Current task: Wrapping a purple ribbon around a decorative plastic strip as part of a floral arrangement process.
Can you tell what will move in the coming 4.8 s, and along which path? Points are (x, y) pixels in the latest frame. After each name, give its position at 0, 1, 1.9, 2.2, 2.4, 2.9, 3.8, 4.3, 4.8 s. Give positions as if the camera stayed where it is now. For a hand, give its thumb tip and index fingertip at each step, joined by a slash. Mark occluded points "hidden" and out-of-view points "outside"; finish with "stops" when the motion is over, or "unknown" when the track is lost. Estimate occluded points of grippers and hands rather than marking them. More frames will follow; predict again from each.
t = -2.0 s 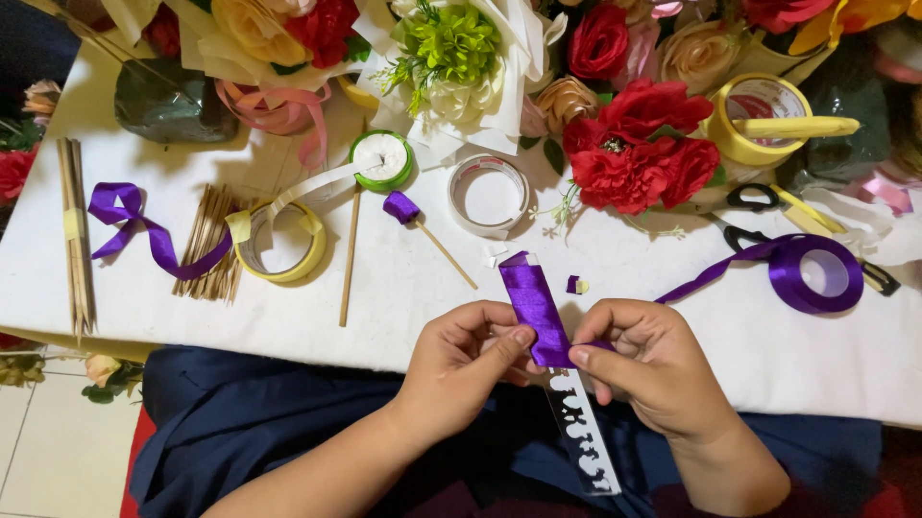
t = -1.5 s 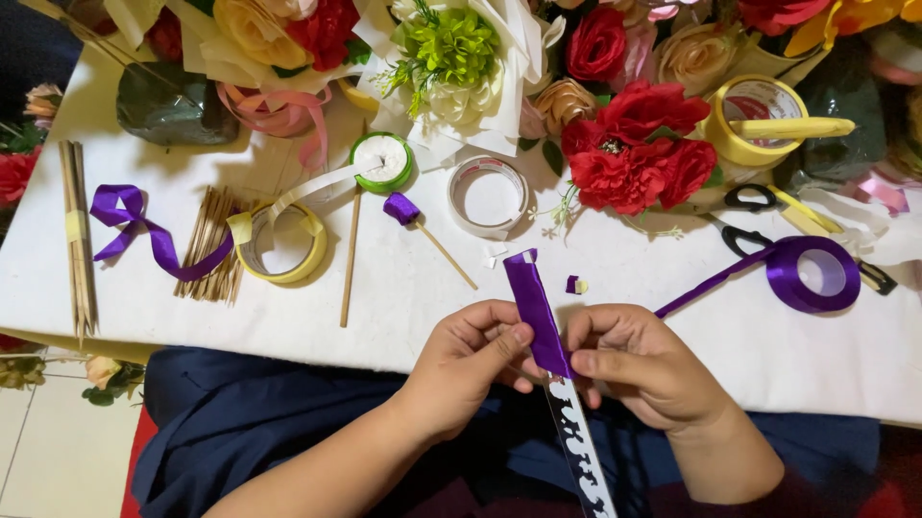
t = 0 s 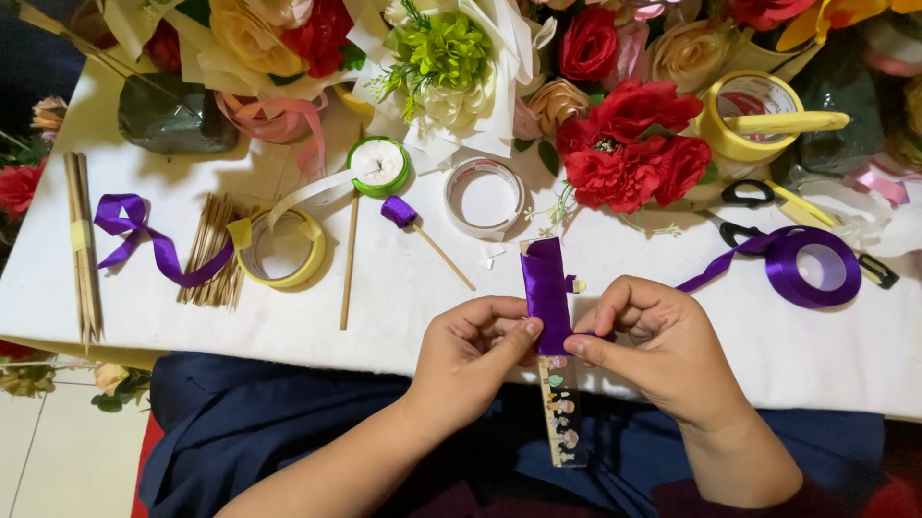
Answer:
clear decorated plastic ruler wrapped in purple ribbon: (555, 350) (555, 354) (573, 404) (574, 404) (574, 403) (576, 406) (577, 374) (569, 356) (555, 351)
left hand: (535, 327)/(538, 317) (530, 318)/(537, 315) (567, 371)/(584, 382) (565, 368)/(577, 387) (564, 371)/(577, 381) (570, 372)/(574, 383) (560, 336)/(580, 327) (543, 327)/(569, 309) (531, 319)/(559, 302)
right hand: (570, 344)/(604, 339) (576, 336)/(604, 335) (593, 383)/(600, 381) (588, 385)/(603, 381) (582, 384)/(598, 380) (586, 393)/(607, 388) (601, 365)/(621, 365) (597, 353)/(610, 357) (581, 360)/(600, 357)

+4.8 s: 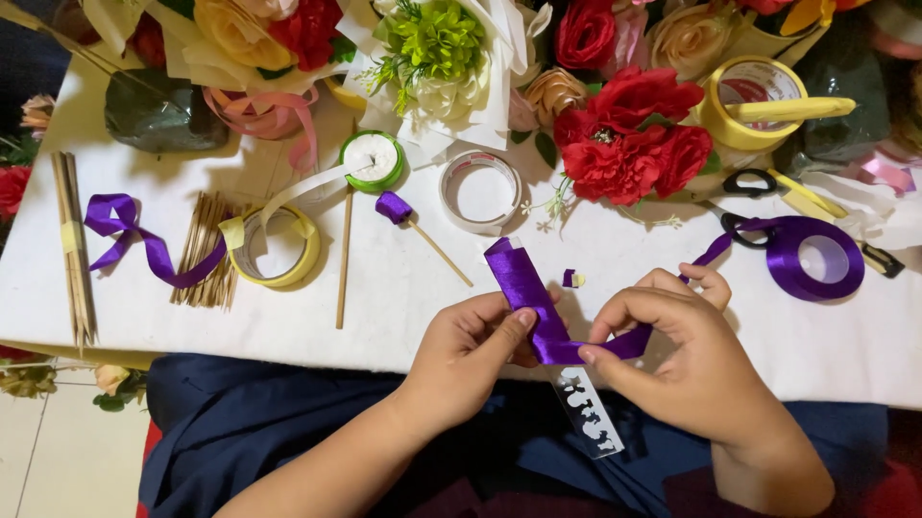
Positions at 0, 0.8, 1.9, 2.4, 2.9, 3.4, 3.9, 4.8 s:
clear decorated plastic ruler wrapped in purple ribbon: (555, 347) (556, 350) (625, 378) (656, 356) (569, 314) (555, 314) (578, 340) (448, 294)
left hand: (530, 315)/(558, 297) (535, 319)/(564, 300) (603, 334)/(638, 331) (634, 283)/(678, 265) (554, 308)/(563, 301) (541, 307)/(552, 306) (561, 329)/(566, 339) (437, 279)/(453, 274)
right hand: (581, 356)/(601, 352) (600, 364)/(617, 355) (640, 376)/(640, 370) (649, 353)/(642, 347) (580, 336)/(579, 326) (583, 327)/(593, 321) (604, 349)/(610, 347) (800, 309)/(801, 296)

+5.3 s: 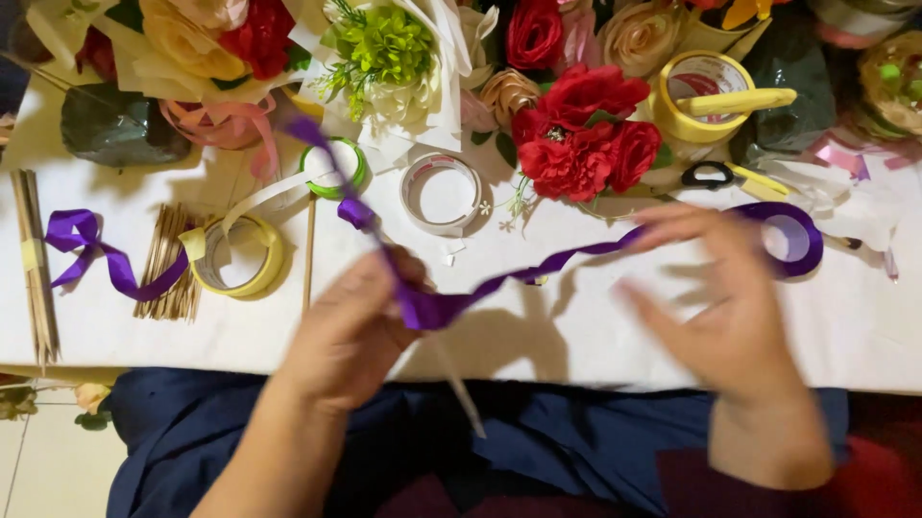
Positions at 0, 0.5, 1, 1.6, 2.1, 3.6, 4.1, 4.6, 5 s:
clear decorated plastic ruler wrapped in purple ribbon: (393, 276) (453, 284) (475, 293) (496, 290) (495, 294) (515, 375) (517, 375) (528, 321) (513, 315)
left hand: (390, 275)/(414, 271) (440, 268)/(457, 285) (461, 283)/(475, 292) (483, 293)/(498, 292) (482, 294)/(498, 296) (514, 355)/(519, 375) (517, 360)/(525, 379) (488, 300)/(529, 291) (491, 307)/(495, 291)
right hand: (620, 288)/(644, 247) (534, 351)/(518, 310) (553, 353)/(559, 349) (564, 378)/(582, 375) (573, 354)/(596, 364) (534, 369)/(569, 350) (536, 381)/(567, 356) (551, 344)/(609, 337) (544, 345)/(583, 335)

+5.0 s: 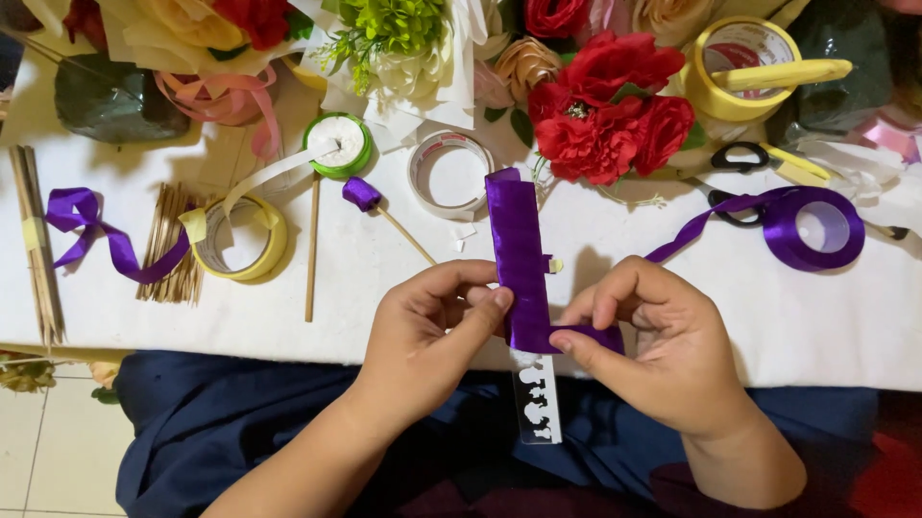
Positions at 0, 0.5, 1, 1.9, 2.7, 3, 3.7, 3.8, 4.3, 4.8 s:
clear decorated plastic ruler wrapped in purple ribbon: (526, 307) (525, 307) (542, 341) (541, 307) (523, 291) (524, 294) (528, 298) (530, 301) (556, 352) (549, 311)
left hand: (503, 297)/(508, 279) (503, 298)/(508, 283) (520, 301)/(534, 287) (530, 321)/(529, 293) (514, 303)/(511, 283) (514, 304)/(513, 284) (516, 311)/(515, 288) (518, 313)/(517, 289) (544, 350)/(557, 336) (536, 312)/(551, 279)
right hand: (559, 339)/(601, 330) (563, 333)/(610, 330) (555, 349)/(555, 334) (551, 341)/(599, 325) (568, 334)/(600, 316) (570, 340)/(614, 322) (575, 342)/(620, 324) (577, 340)/(617, 322) (569, 394)/(568, 374) (560, 345)/(578, 320)

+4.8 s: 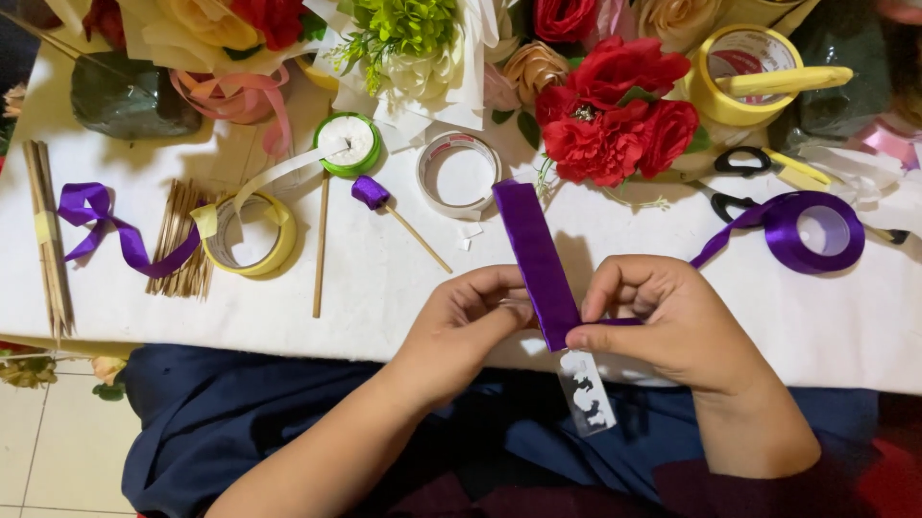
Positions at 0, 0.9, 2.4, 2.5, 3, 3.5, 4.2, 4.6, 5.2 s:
clear decorated plastic ruler wrapped in purple ribbon: (555, 309) (537, 298) (559, 336) (563, 346) (568, 372) (558, 278) (537, 275) (538, 278) (540, 283)
left hand: (541, 310)/(557, 278) (536, 306)/(533, 286) (547, 331)/(547, 312) (553, 338)/(557, 316) (565, 376)/(580, 357) (529, 309)/(553, 283) (529, 300)/(526, 280) (528, 299)/(525, 283) (529, 302)/(533, 288)
right hand: (565, 342)/(583, 318) (579, 333)/(596, 333) (592, 363)/(592, 366) (592, 376)/(561, 380) (595, 416)/(568, 418) (574, 327)/(574, 322) (570, 332)/(591, 334) (568, 321)/(590, 329) (583, 331)/(582, 324)

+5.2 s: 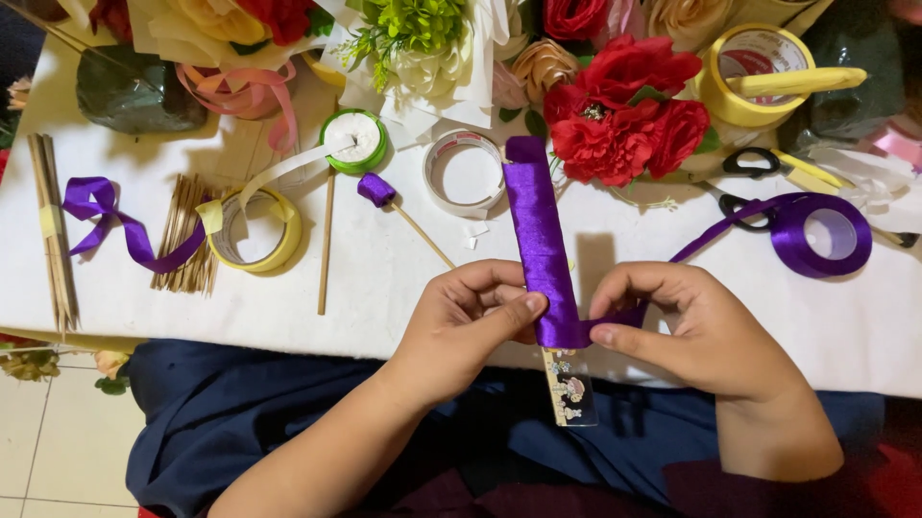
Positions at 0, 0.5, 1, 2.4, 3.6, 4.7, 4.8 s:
clear decorated plastic ruler wrapped in purple ribbon: (549, 283) (551, 282) (552, 284) (574, 255) (558, 250) (591, 291) (598, 299)
left hand: (538, 303)/(542, 288) (539, 303)/(548, 286) (541, 303)/(552, 289) (563, 295)/(557, 278) (551, 288)/(543, 272) (584, 327)/(587, 319) (591, 338)/(596, 328)
right hand: (592, 332)/(591, 325) (610, 330)/(623, 339) (612, 330)/(625, 339) (584, 317)/(595, 313) (599, 319)/(614, 325) (612, 363)/(577, 339) (621, 374)/(578, 363)

